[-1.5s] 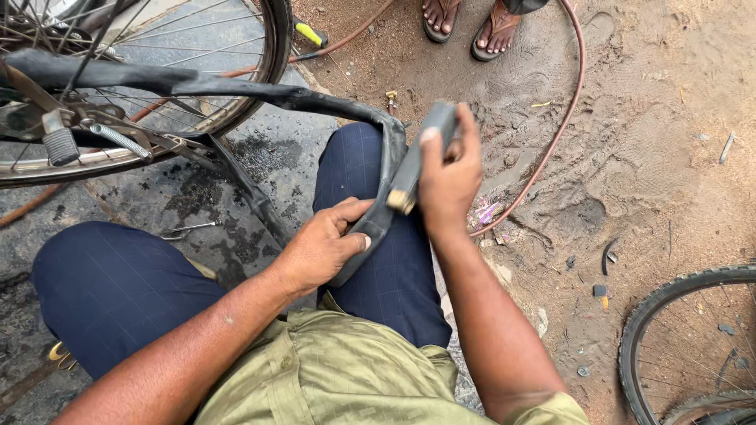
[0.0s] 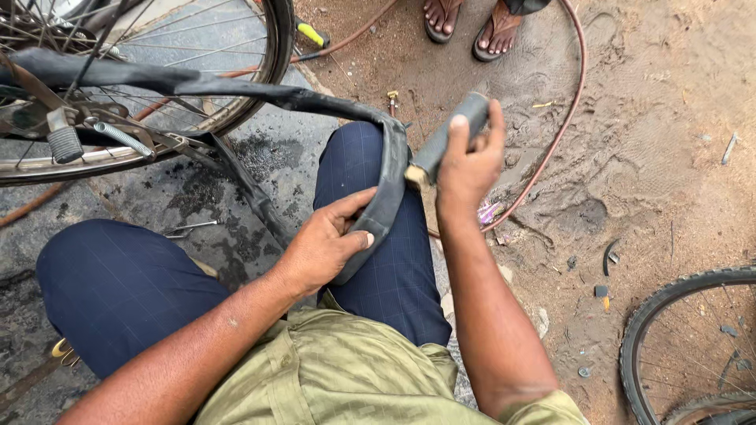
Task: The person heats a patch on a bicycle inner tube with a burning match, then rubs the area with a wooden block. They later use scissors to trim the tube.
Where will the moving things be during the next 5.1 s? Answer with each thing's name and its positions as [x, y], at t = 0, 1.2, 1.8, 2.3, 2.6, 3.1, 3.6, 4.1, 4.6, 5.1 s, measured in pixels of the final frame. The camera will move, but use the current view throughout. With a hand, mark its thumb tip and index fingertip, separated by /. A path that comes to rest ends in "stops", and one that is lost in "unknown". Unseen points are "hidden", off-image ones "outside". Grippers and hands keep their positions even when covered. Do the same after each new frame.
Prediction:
sandpaper-wrapped wooden block: [446, 139] [388, 238] [419, 174] [428, 161] [385, 250] [388, 243] [396, 236] [398, 225] [400, 218] [403, 209]
left hand: [370, 242]/[382, 194] [370, 240]/[387, 194] [376, 238]/[390, 211] [375, 239]/[392, 215] [372, 238]/[391, 209] [371, 236]/[389, 205] [369, 238]/[386, 219] stops
right hand: [447, 129]/[483, 104] [399, 207]/[431, 161] [429, 159]/[461, 130] [436, 148]/[471, 121] [396, 218]/[429, 173] [395, 216]/[427, 170] [401, 217]/[431, 173] [401, 218]/[429, 176] [403, 210]/[430, 167] [407, 201]/[436, 157]

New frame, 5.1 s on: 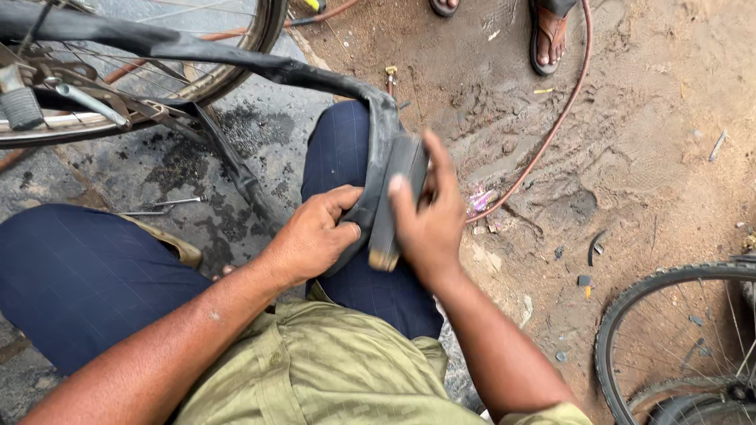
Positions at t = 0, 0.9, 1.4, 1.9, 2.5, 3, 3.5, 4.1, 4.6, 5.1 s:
sandpaper-wrapped wooden block: [396, 202] [389, 239] [388, 231] [392, 218] [421, 151] [428, 140] [426, 128] [424, 132] [447, 194] [425, 159]
black bicycle inner tube: [374, 96] [365, 108] [365, 107] [365, 108] [369, 117] [368, 105] [367, 104] [365, 97] [352, 89] [333, 97]
left hand: [355, 235]/[381, 210] [356, 236]/[384, 202] [354, 237]/[385, 198] [355, 238]/[387, 201] [358, 238]/[389, 201] [360, 237]/[383, 188] [354, 235]/[374, 179] [348, 237]/[334, 190] [361, 226]/[357, 215] [351, 220]/[358, 203]
right hand: [400, 193]/[433, 147] [398, 214]/[430, 167] [403, 212]/[433, 171] [401, 198]/[432, 159] [430, 140]/[464, 112] [437, 129]/[470, 102] [428, 115]/[465, 85] [433, 111]/[460, 78] [449, 185]/[475, 153] [425, 138]/[467, 102]

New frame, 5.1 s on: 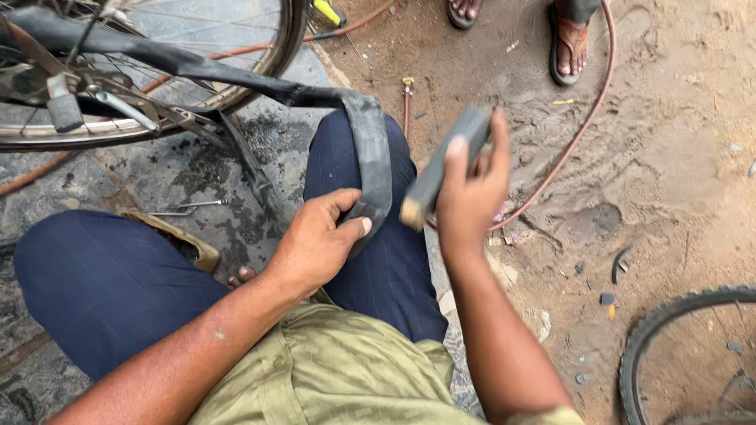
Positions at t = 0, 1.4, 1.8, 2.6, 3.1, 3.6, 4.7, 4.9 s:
sandpaper-wrapped wooden block: [445, 166] [425, 134] [400, 140] [427, 164] [412, 286] [417, 281] [442, 202] [473, 217]
black bicycle inner tube: [357, 103] [344, 100] [341, 102] [352, 126] [434, 136] [443, 128] [433, 119] [437, 119]
left hand: [369, 224]/[377, 207] [354, 221]/[369, 199] [347, 225]/[358, 205] [341, 244]/[345, 224] [395, 255]/[411, 246] [405, 254]/[418, 241] [390, 255]/[413, 227] [388, 252]/[412, 222]
right hand: [446, 146]/[491, 111] [421, 123]/[463, 89] [403, 128]/[436, 89] [440, 139]/[419, 100] [418, 263]/[465, 218] [428, 255]/[476, 212] [447, 192]/[492, 154] [463, 188]/[520, 152]

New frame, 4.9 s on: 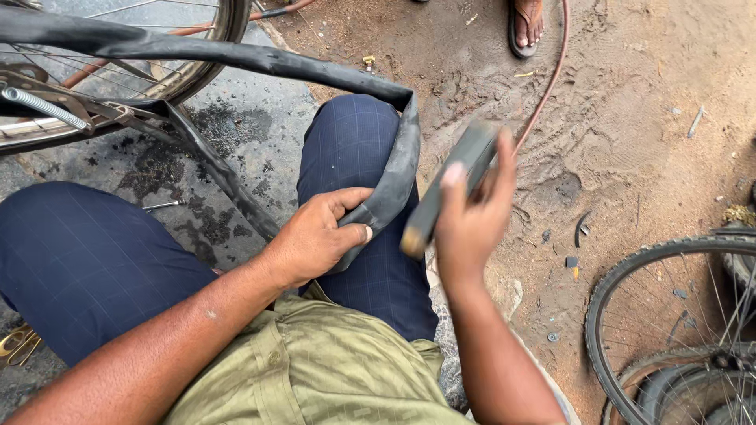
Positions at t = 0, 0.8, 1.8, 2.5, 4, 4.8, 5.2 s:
sandpaper-wrapped wooden block: [449, 189] [421, 165] [430, 158] [408, 247] [394, 241] [455, 171] [445, 138]
right hand: [438, 161]/[488, 122] [428, 151]/[465, 118] [439, 148]/[477, 118] [417, 207]/[463, 163] [409, 209]/[447, 166] [457, 150]/[497, 122] [451, 131]/[489, 102]

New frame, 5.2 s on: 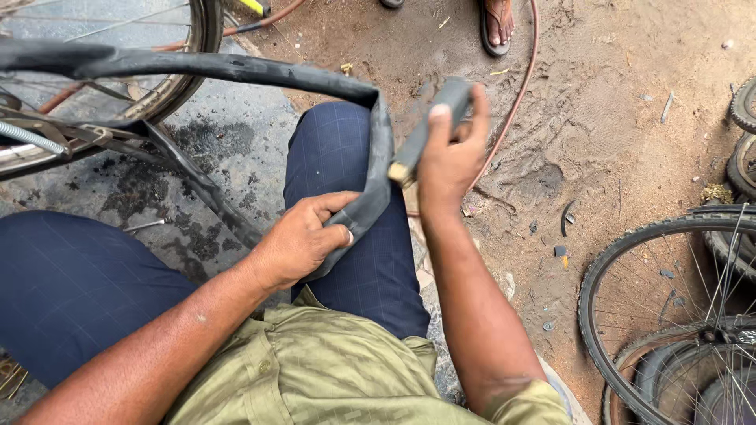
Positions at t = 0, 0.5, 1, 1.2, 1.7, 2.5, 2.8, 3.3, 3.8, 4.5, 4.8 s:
sandpaper-wrapped wooden block: [429, 131] [433, 139] [432, 142] [372, 262] [371, 253] [428, 137] [389, 186] [391, 183] [388, 188] [430, 174] [381, 172]
black bicycle inner tube: [372, 94] [375, 98] [370, 97] [369, 91] [367, 85] [370, 89] [370, 83] [372, 86] [363, 80] [376, 90] [375, 88]
left hand: [349, 237]/[374, 203] [347, 241]/[377, 202] [346, 242]/[374, 199] [349, 239]/[373, 204] [346, 238]/[371, 201] [348, 234]/[371, 191] [352, 232]/[370, 208] [353, 234]/[368, 217] [356, 230]/[363, 221] [354, 231]/[361, 214] [351, 235]/[365, 213]
right hand: [434, 123]/[472, 92] [436, 130]/[473, 100] [435, 129]/[474, 102] [388, 222]/[426, 173] [379, 215]/[418, 165] [431, 123]/[467, 94] [395, 177]/[428, 135] [399, 173]/[431, 135] [396, 180]/[428, 137] [425, 151]/[473, 107] [394, 164]/[427, 120]

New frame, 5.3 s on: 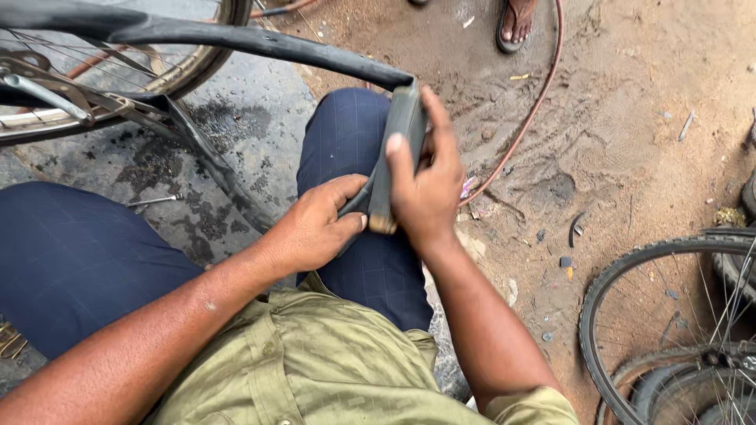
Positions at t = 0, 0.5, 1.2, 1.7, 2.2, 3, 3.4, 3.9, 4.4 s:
sandpaper-wrapped wooden block: [395, 159] [399, 156] [437, 179] [430, 192] [420, 209] [417, 118] [417, 207] [340, 275] [460, 164]
black bicycle inner tube: [402, 80] [399, 87] [402, 88] [401, 92] [403, 92] [394, 96] [390, 78] [392, 83] [395, 87]
left hand: [360, 223]/[376, 194] [359, 223]/[378, 200] [354, 223]/[385, 186] [353, 222]/[385, 184] [353, 222]/[387, 185] [356, 224]/[383, 184] [329, 220]/[328, 209] stops
right hand: [404, 157]/[436, 115] [406, 146]/[442, 105] [436, 148]/[482, 105] [430, 155]/[474, 111] [430, 166]/[471, 125] [430, 113]/[460, 80] [415, 228]/[394, 192] [381, 176]/[369, 131] [440, 177]/[436, 152]

